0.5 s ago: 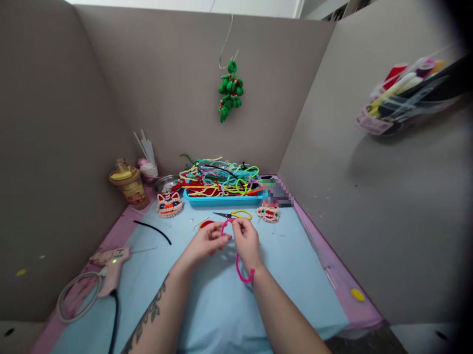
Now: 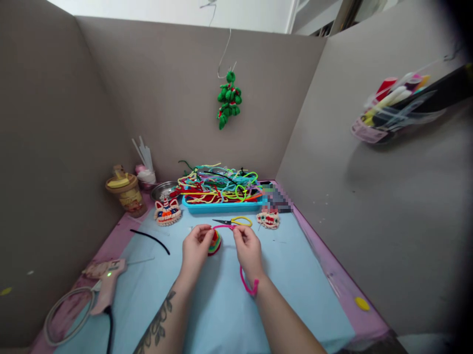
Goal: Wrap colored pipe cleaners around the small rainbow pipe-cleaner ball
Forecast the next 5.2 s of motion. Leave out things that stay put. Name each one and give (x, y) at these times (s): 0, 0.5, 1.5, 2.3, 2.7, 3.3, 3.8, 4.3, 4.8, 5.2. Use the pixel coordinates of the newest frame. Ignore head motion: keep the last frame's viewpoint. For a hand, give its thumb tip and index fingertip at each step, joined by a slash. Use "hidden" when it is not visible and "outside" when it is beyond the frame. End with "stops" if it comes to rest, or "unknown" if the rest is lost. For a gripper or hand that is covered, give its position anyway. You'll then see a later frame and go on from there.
hot pink pipe cleaner: (241, 267) (246, 265) (187, 237) (187, 237) (191, 235) (194, 232) (196, 220) (227, 225) (237, 262) (214, 279)
left hand: (215, 230)/(212, 228) (211, 229)/(204, 225) (163, 221)/(156, 226) (164, 222)/(158, 226) (168, 222)/(163, 226) (170, 222)/(163, 225) (157, 221)/(146, 227) (182, 223)/(164, 225) (205, 227)/(190, 228) (215, 231)/(203, 229)

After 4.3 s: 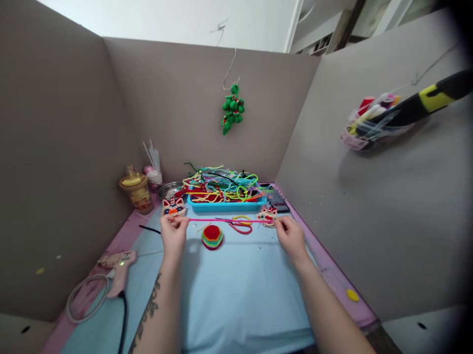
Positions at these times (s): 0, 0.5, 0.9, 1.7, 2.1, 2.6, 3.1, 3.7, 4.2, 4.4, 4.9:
rainbow pipe-cleaner ball: (212, 237) (212, 237) (212, 237) (213, 239) (216, 227) (219, 225) (221, 222) (224, 221) (225, 224) stops
hot pink pipe cleaner: (230, 221) (239, 255) (218, 268) (265, 266) (284, 271) (252, 270) (255, 274) (254, 275) (251, 273) stops
left hand: (189, 219)/(173, 220) (210, 223)/(197, 223) (219, 226)/(208, 224) (209, 253)/(213, 222) (213, 234)/(204, 212) (216, 226)/(203, 225) (222, 225)/(210, 220) (225, 227)/(212, 219) stops
right hand: (276, 221)/(276, 228) (266, 216)/(275, 205) (223, 230)/(223, 228) (228, 251)/(226, 256) (227, 245)/(226, 246) (228, 235)/(230, 238) (228, 239)/(226, 241) (236, 230)/(236, 234) (234, 229)/(233, 234) (232, 230)/(232, 234) (230, 230)/(229, 233)

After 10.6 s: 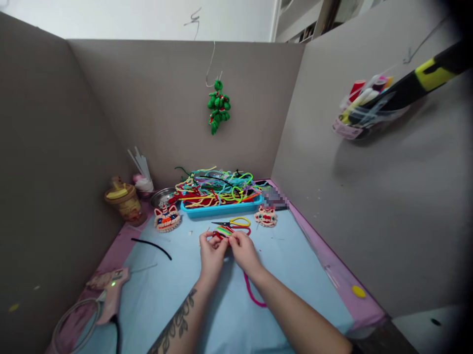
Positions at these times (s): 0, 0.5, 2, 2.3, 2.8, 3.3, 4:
right hand: (232, 236)/(229, 243) (230, 238)/(226, 240) (232, 235)/(229, 236) (234, 233)/(233, 235) (233, 233)/(232, 232) (231, 235)/(227, 238) (233, 232)/(233, 233)

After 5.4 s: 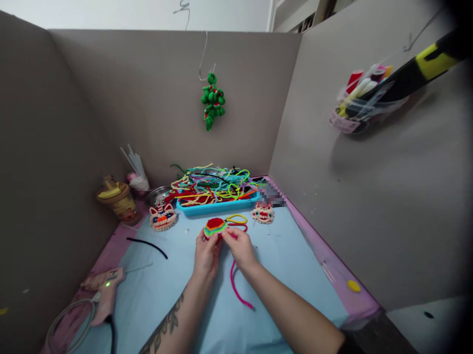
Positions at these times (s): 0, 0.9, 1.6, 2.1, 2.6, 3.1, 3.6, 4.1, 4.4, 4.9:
rainbow pipe-cleaner ball: (215, 227) (217, 228) (216, 227) (224, 233) (221, 256) (209, 235) (226, 236) (226, 237) (228, 238) (227, 242)
hot pink pipe cleaner: (232, 274) (231, 274) (232, 274) (242, 273) (258, 278) (200, 208) (222, 206) (204, 211) (218, 210) (204, 214)
left hand: (218, 232)/(211, 225) (222, 235)/(204, 226) (223, 235)/(207, 225) (217, 236)/(215, 226) (224, 260)/(227, 238) (211, 238)/(207, 228) (212, 237)/(215, 231) (217, 241)/(218, 238) (218, 240)/(222, 238) (222, 242)/(224, 239)
right hand: (223, 232)/(221, 234) (227, 229)/(225, 231) (228, 229)/(225, 231) (231, 231)/(228, 233) (228, 245)/(226, 246) (233, 234)/(231, 227) (226, 245)/(221, 236) (227, 243)/(223, 236) (228, 243)/(225, 234) (227, 244)/(227, 233)

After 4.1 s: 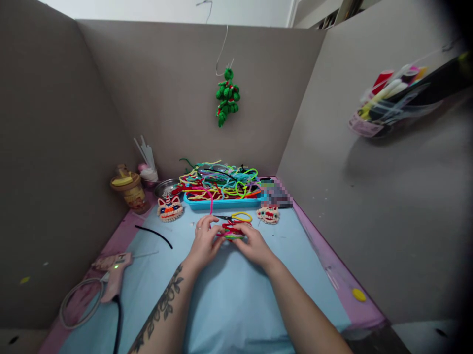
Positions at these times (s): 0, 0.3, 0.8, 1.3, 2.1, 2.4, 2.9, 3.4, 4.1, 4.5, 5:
hot pink pipe cleaner: (211, 205) (225, 205) (212, 208) (218, 208) (217, 207) (217, 207) (215, 208) (200, 218) (200, 219) (196, 214) (197, 213)

